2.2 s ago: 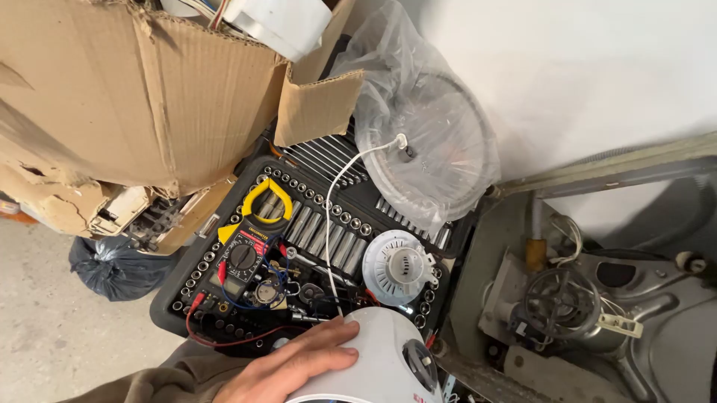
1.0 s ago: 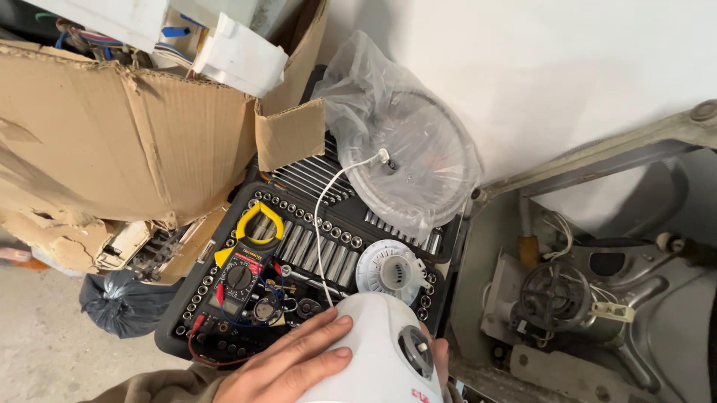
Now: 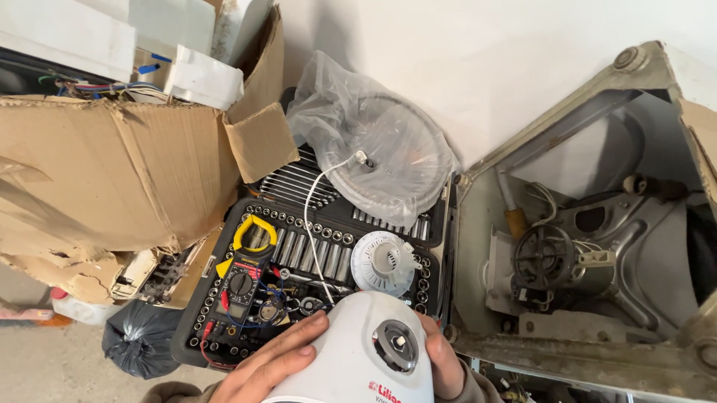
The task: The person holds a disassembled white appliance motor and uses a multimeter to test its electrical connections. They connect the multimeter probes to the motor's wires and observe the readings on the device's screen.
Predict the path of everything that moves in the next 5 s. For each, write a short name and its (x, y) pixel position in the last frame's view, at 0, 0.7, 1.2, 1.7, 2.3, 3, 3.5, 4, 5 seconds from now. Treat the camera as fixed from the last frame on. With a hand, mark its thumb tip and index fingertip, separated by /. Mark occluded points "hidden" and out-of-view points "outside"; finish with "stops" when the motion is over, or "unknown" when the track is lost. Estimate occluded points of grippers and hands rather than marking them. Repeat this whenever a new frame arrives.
left hand: (295, 396)/(311, 347) (299, 395)/(312, 347) (301, 401)/(319, 351) outside/(316, 358) outside/(317, 351) (310, 398)/(327, 343) (311, 397)/(329, 342) (314, 396)/(327, 335) (318, 396)/(325, 329)
right hand: (438, 335)/(377, 312) (441, 349)/(381, 323) (439, 343)/(383, 316) (440, 344)/(386, 310) (441, 340)/(378, 317) (438, 347)/(385, 310) (442, 333)/(391, 319) (428, 334)/(383, 316) (425, 325)/(383, 318)

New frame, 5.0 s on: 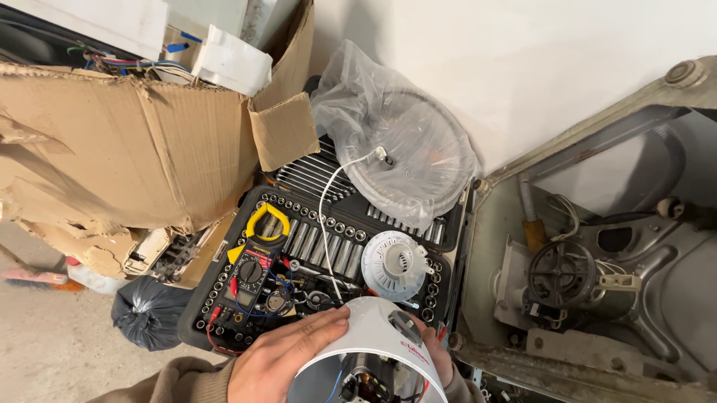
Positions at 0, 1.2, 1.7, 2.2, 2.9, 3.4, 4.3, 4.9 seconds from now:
white appliance motor housing with wires: (367, 360) (380, 355) (375, 348) (371, 348) (373, 340) (354, 320) (339, 303) (345, 302)
left hand: (326, 386)/(337, 319) (328, 382)/(335, 309) (289, 399)/(328, 322) (323, 372)/(332, 352) (325, 345)/(352, 322) (280, 323)/(327, 286) (313, 333)/(299, 290) (324, 345)/(307, 286)
right hand: (433, 325)/(390, 313) (421, 363)/(399, 362) unknown

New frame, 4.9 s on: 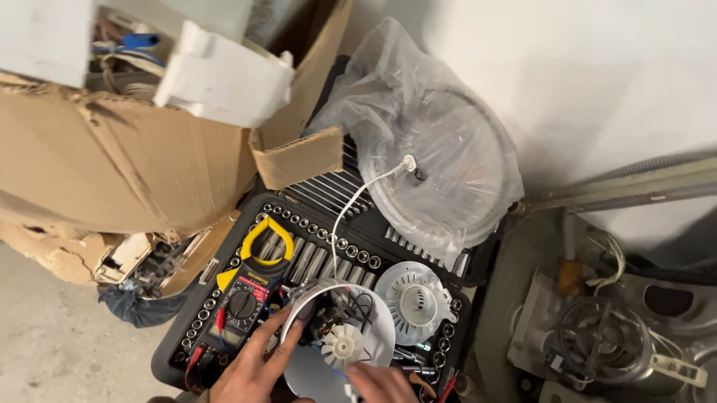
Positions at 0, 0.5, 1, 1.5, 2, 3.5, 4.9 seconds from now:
left hand: (308, 399)/(296, 328) (310, 343)/(302, 306) (303, 349)/(295, 295) (290, 379)/(286, 312) (296, 375)/(293, 312) (293, 372)/(289, 304) (297, 346)/(302, 306)

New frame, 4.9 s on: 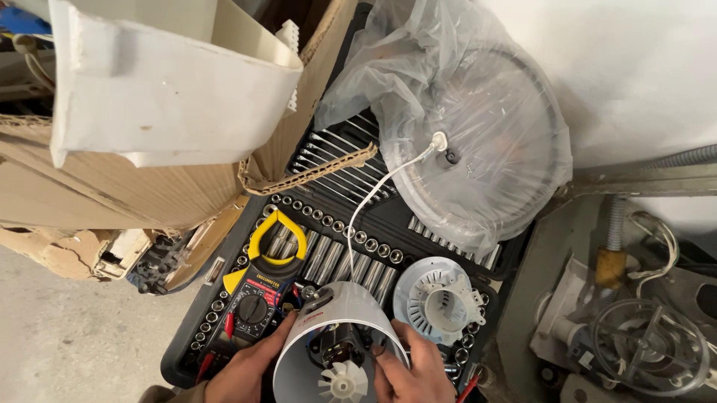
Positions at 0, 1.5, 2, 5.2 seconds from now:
white appliance motor housing with wires: (341, 351) (354, 359) (356, 371) (348, 380)
left hand: (296, 365)/(302, 314) (314, 371)/(305, 315) (354, 340)/(356, 322) unknown
right hand: (379, 363)/(379, 347) (386, 361)/(399, 347) (386, 362)/(394, 346) (374, 361)/(379, 347)

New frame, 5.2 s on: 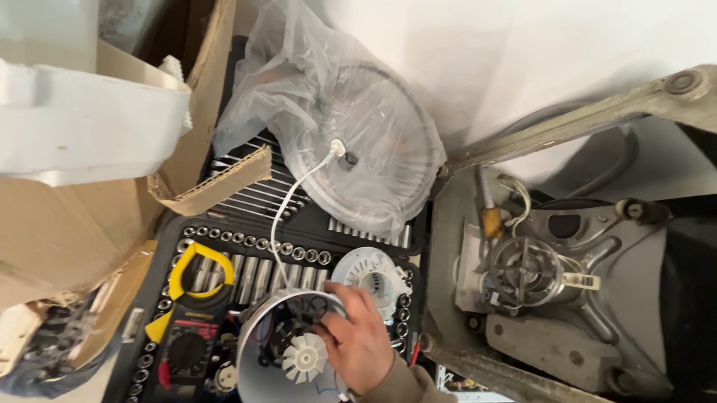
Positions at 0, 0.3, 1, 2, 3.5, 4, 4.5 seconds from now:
right hand: (318, 329)/(319, 315) (322, 329)/(322, 315) (327, 334)/(327, 321) (324, 341)/(328, 323) (327, 329)/(323, 301) (317, 324)/(298, 295) (310, 323)/(304, 295)

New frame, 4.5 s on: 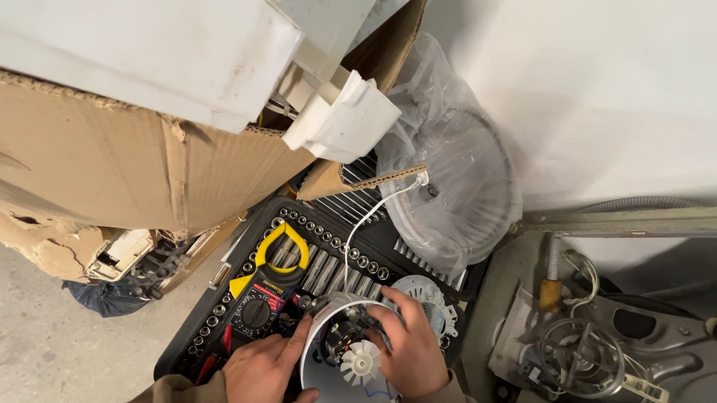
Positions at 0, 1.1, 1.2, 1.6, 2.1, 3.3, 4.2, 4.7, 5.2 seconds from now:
white appliance motor housing with wires: (352, 354) (352, 351) (351, 351) (353, 351) (353, 352) (359, 356) (351, 366) (343, 377) (344, 370)
left hand: (311, 395)/(303, 315) (319, 398)/(306, 320) (319, 397)/(306, 318) (319, 397)/(307, 316) (317, 394)/(306, 312) (338, 341)/(335, 322) (354, 314)/(348, 307) (346, 304)/(341, 300) (340, 301)/(342, 286)
right hand: (368, 337)/(371, 310) (370, 331)/(374, 310) (371, 331)/(375, 309) (372, 328)/(377, 311) (376, 331)/(381, 318) (387, 330)/(379, 310) (383, 351)/(374, 334) (350, 333)/(355, 312) (382, 319)/(378, 300)

